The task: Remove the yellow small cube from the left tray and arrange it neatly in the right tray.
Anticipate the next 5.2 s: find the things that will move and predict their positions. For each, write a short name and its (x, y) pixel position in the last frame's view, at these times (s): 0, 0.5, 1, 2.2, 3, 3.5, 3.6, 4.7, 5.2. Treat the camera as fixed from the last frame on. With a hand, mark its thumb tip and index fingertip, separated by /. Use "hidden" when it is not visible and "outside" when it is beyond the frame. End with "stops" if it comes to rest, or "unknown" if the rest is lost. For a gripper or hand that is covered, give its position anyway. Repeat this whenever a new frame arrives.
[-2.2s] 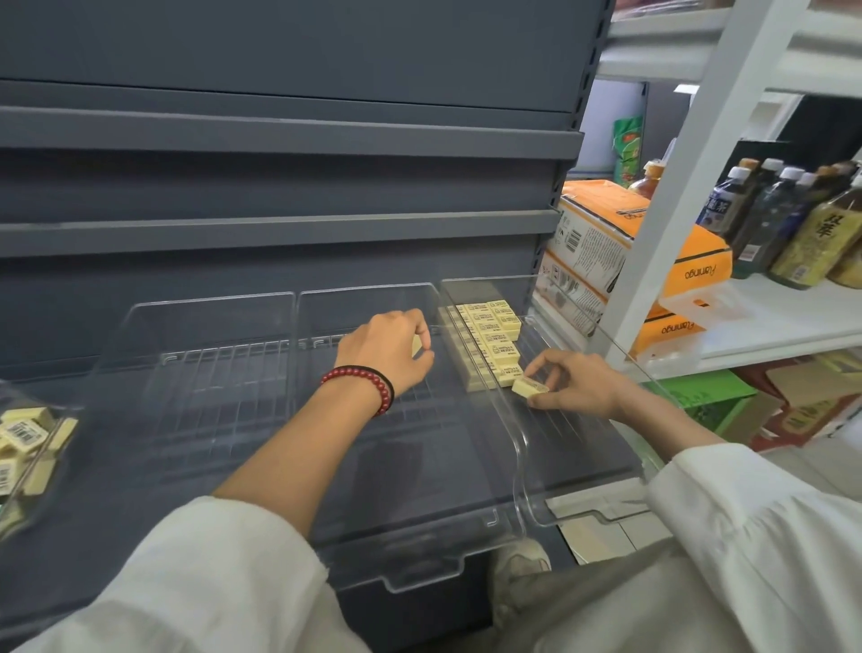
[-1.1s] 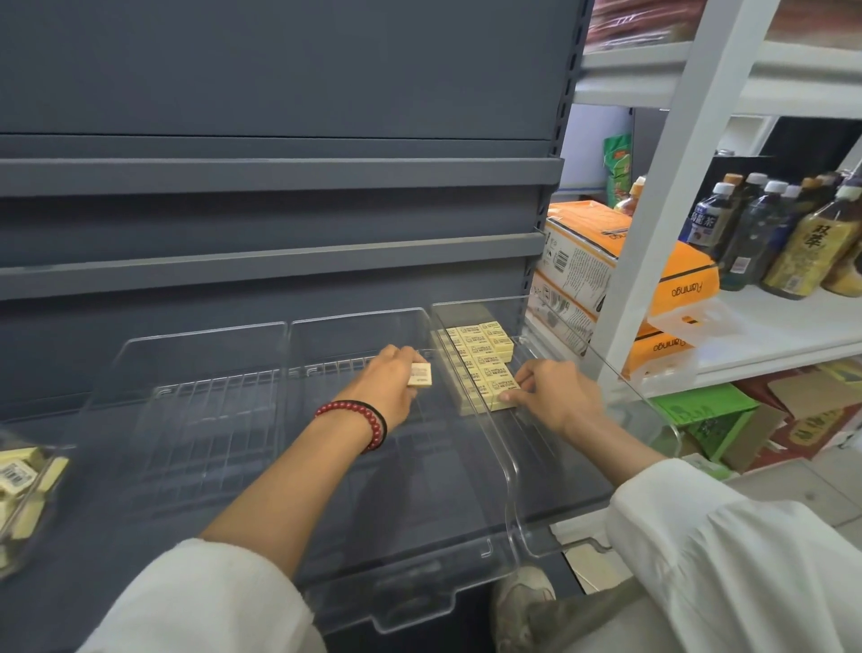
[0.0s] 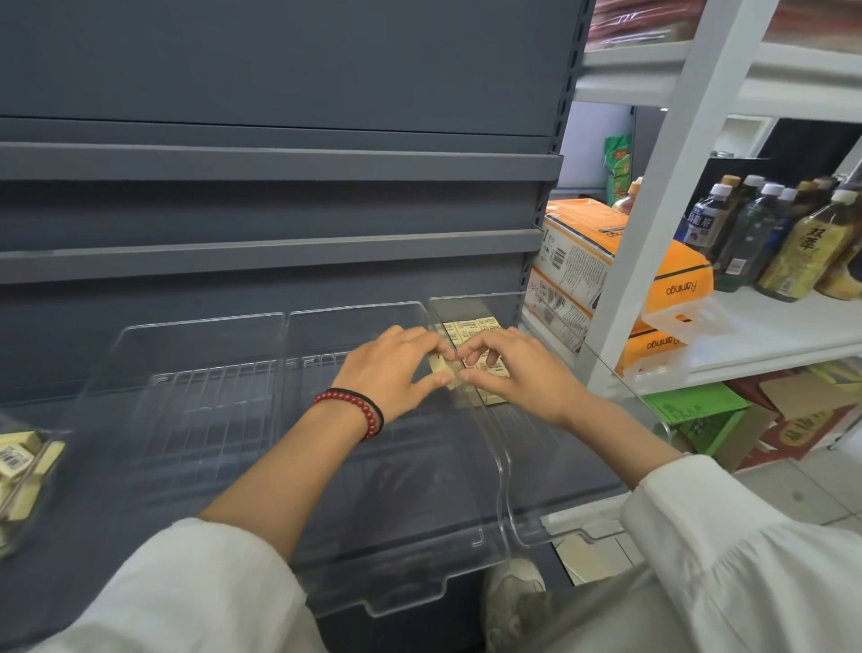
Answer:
small yellow cube eraser: (444, 368) (482, 361) (499, 415) hidden hidden hidden hidden hidden hidden
left hand: (455, 369)/(452, 350) (450, 367)/(445, 352) (430, 375)/(432, 377) (379, 367)/(381, 370) outside outside outside outside (57, 466)/(40, 432)
right hand: (456, 376)/(454, 359) (478, 368)/(479, 348) (501, 432)/(496, 408) (392, 352)/(393, 347) (143, 394)/(151, 385) (97, 418)/(103, 412) (109, 420)/(114, 414) (107, 435)/(112, 418) (129, 435)/(130, 419)

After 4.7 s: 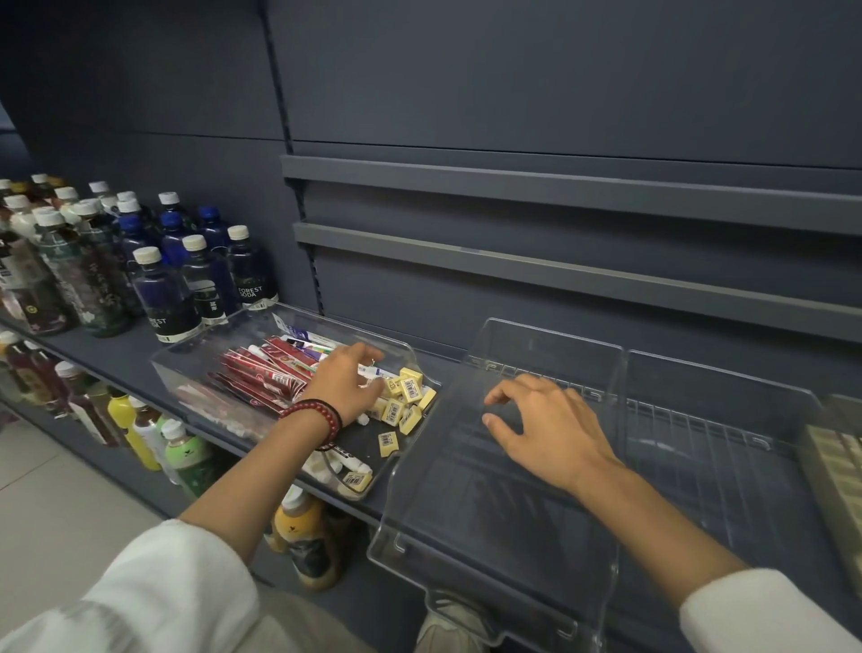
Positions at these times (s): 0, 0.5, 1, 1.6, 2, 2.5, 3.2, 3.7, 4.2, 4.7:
handful of yellow cube erasers: (405, 397) (412, 393) (414, 404) (403, 413) (389, 427) (391, 430) (392, 435) (391, 400) (392, 410) (389, 374)
left hand: (381, 375)/(381, 349) (431, 408)/(424, 376) (427, 405)/(432, 394) (421, 413)/(421, 411) (373, 466)/(415, 408) (379, 444)/(399, 409) (374, 467)/(406, 434) (391, 407)/(402, 403) (404, 426)/(413, 413) (403, 385)/(395, 366)
right hand: (485, 408)/(485, 394) (496, 414)/(494, 400) (496, 419)/(491, 403) (495, 421)/(489, 405) (495, 423)/(490, 406) (494, 424)/(489, 408) (497, 428)/(491, 413) (501, 423)/(497, 411) (510, 416)/(503, 402) (510, 405)/(505, 391)

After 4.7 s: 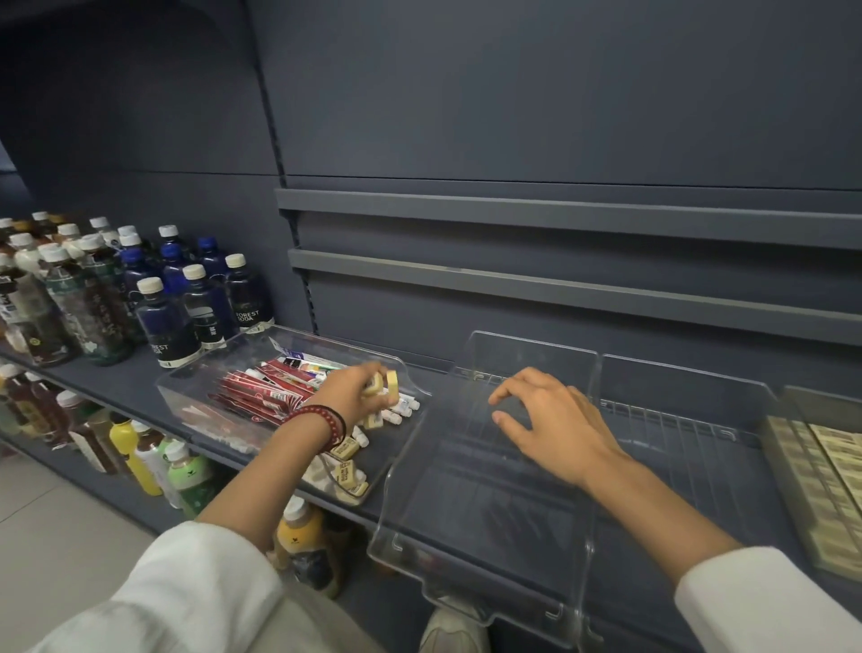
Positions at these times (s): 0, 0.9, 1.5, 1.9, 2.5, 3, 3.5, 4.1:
handful of yellow cube erasers: (382, 386) (686, 369) (813, 432) (799, 431) (810, 441) (804, 444) (803, 454) (786, 443)
small yellow cube eraser: hidden (722, 404) outside outside outside outside outside outside
left hand: (396, 396)/(388, 379) (719, 363)/(701, 366) (855, 435)/(822, 421) (832, 434)/(807, 420) (851, 445)/(823, 424) (847, 452)/(816, 435) (832, 466)/(824, 447) (813, 456)/(811, 445)
right hand: (493, 407)/(489, 395) (729, 415)/(723, 396) outside (855, 527)/outside (839, 506)/outside outside outside outside

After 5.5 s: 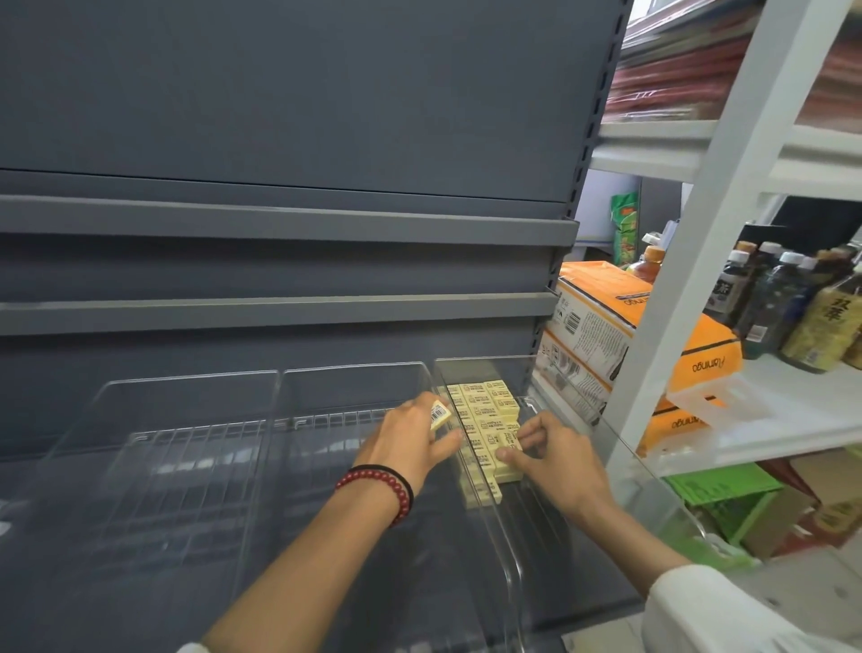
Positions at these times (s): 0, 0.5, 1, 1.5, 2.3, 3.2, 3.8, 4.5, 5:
small yellow cube eraser: (509, 442) (500, 442) (525, 429) (516, 423) hidden (515, 428) hidden hidden hidden
small yellow cube eraser: (439, 413) (438, 416) (439, 413) (441, 410) (442, 410) (536, 429) (517, 417) stops
left hand: (463, 421)/(446, 397) (452, 413)/(444, 395) (453, 418)/(439, 385) (454, 415)/(440, 402) (440, 392)/(435, 407) (439, 443)/(449, 422) (419, 432)/(427, 404) (449, 448)/(432, 424) (426, 440)/(424, 388)
right hand: (493, 448)/(517, 437) (504, 444)/(485, 426) (526, 429)/(533, 426) (519, 423)/(519, 412) (459, 428)/(457, 384) (540, 434)/(538, 420) (525, 418)/(527, 400) (518, 427)/(513, 399) (420, 438)/(403, 416)

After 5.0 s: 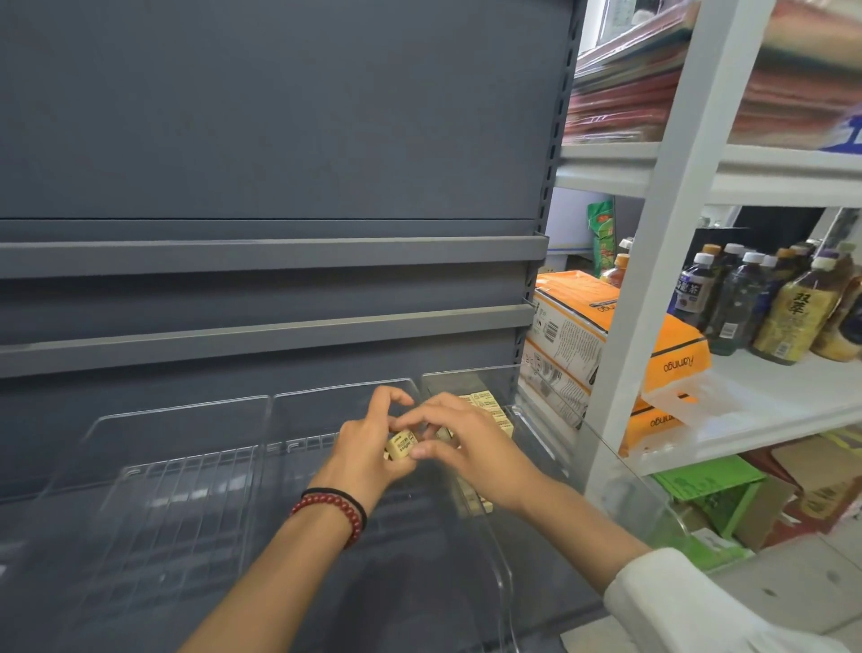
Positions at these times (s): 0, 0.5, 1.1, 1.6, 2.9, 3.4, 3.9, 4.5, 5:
small yellow cube eraser: (401, 444) (404, 451) (495, 443) (498, 447) hidden hidden hidden hidden hidden
small yellow cube eraser: hidden hidden hidden hidden (391, 470) (402, 458) (496, 444) (503, 451) (519, 444)
small yellow cube eraser: hidden hidden hidden hidden hidden (387, 465) hidden hidden (387, 435)
left hand: (415, 453)/(411, 403) (429, 448)/(418, 409) (379, 470)/(402, 441) (410, 458)/(417, 458) (396, 420)/(396, 435) (393, 408)/(398, 420) (410, 433)/(393, 454) (364, 474)/(397, 444) (391, 433)/(400, 431)
right hand: (410, 452)/(392, 431) (409, 452)/(411, 444) (476, 448)/(487, 434) (498, 450)/(494, 433) (439, 423)/(440, 408) (401, 472)/(397, 444) (475, 446)/(484, 425) (503, 460)/(503, 438) (525, 452)/(522, 442)

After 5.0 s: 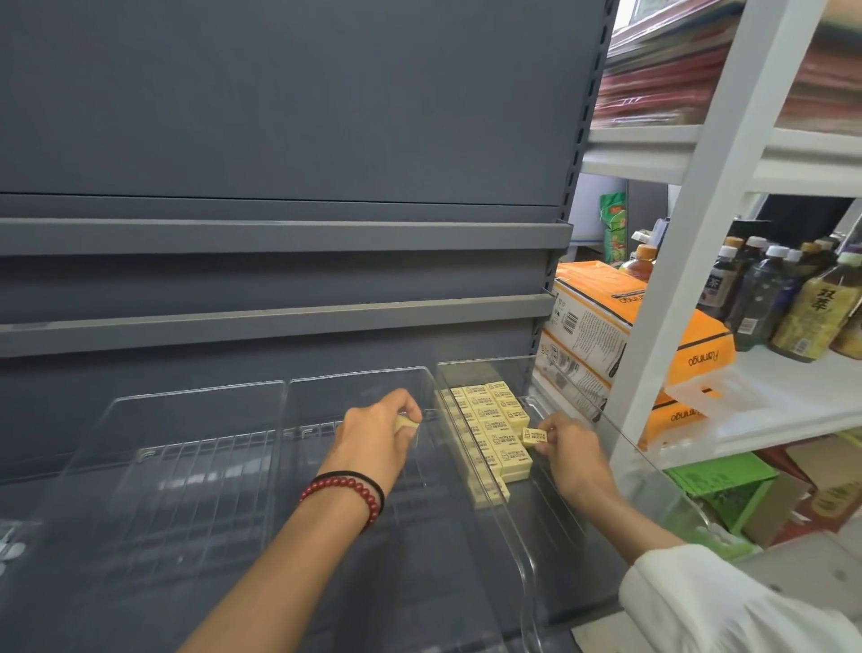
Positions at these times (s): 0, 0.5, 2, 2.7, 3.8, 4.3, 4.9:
small yellow cube eraser: (405, 424) (415, 426) (533, 442) (513, 449) hidden hidden hidden
left hand: (410, 421)/(419, 420) (427, 415)/(416, 416) (434, 424)/(432, 423) (437, 431)/(437, 430) (382, 427)/(382, 417) (159, 465)/(168, 452) outside
right hand: (541, 444)/(538, 434) (524, 436)/(526, 431) (527, 446)/(524, 425) (502, 451)/(509, 437) (517, 416)/(522, 398) (247, 435)/(257, 432) outside

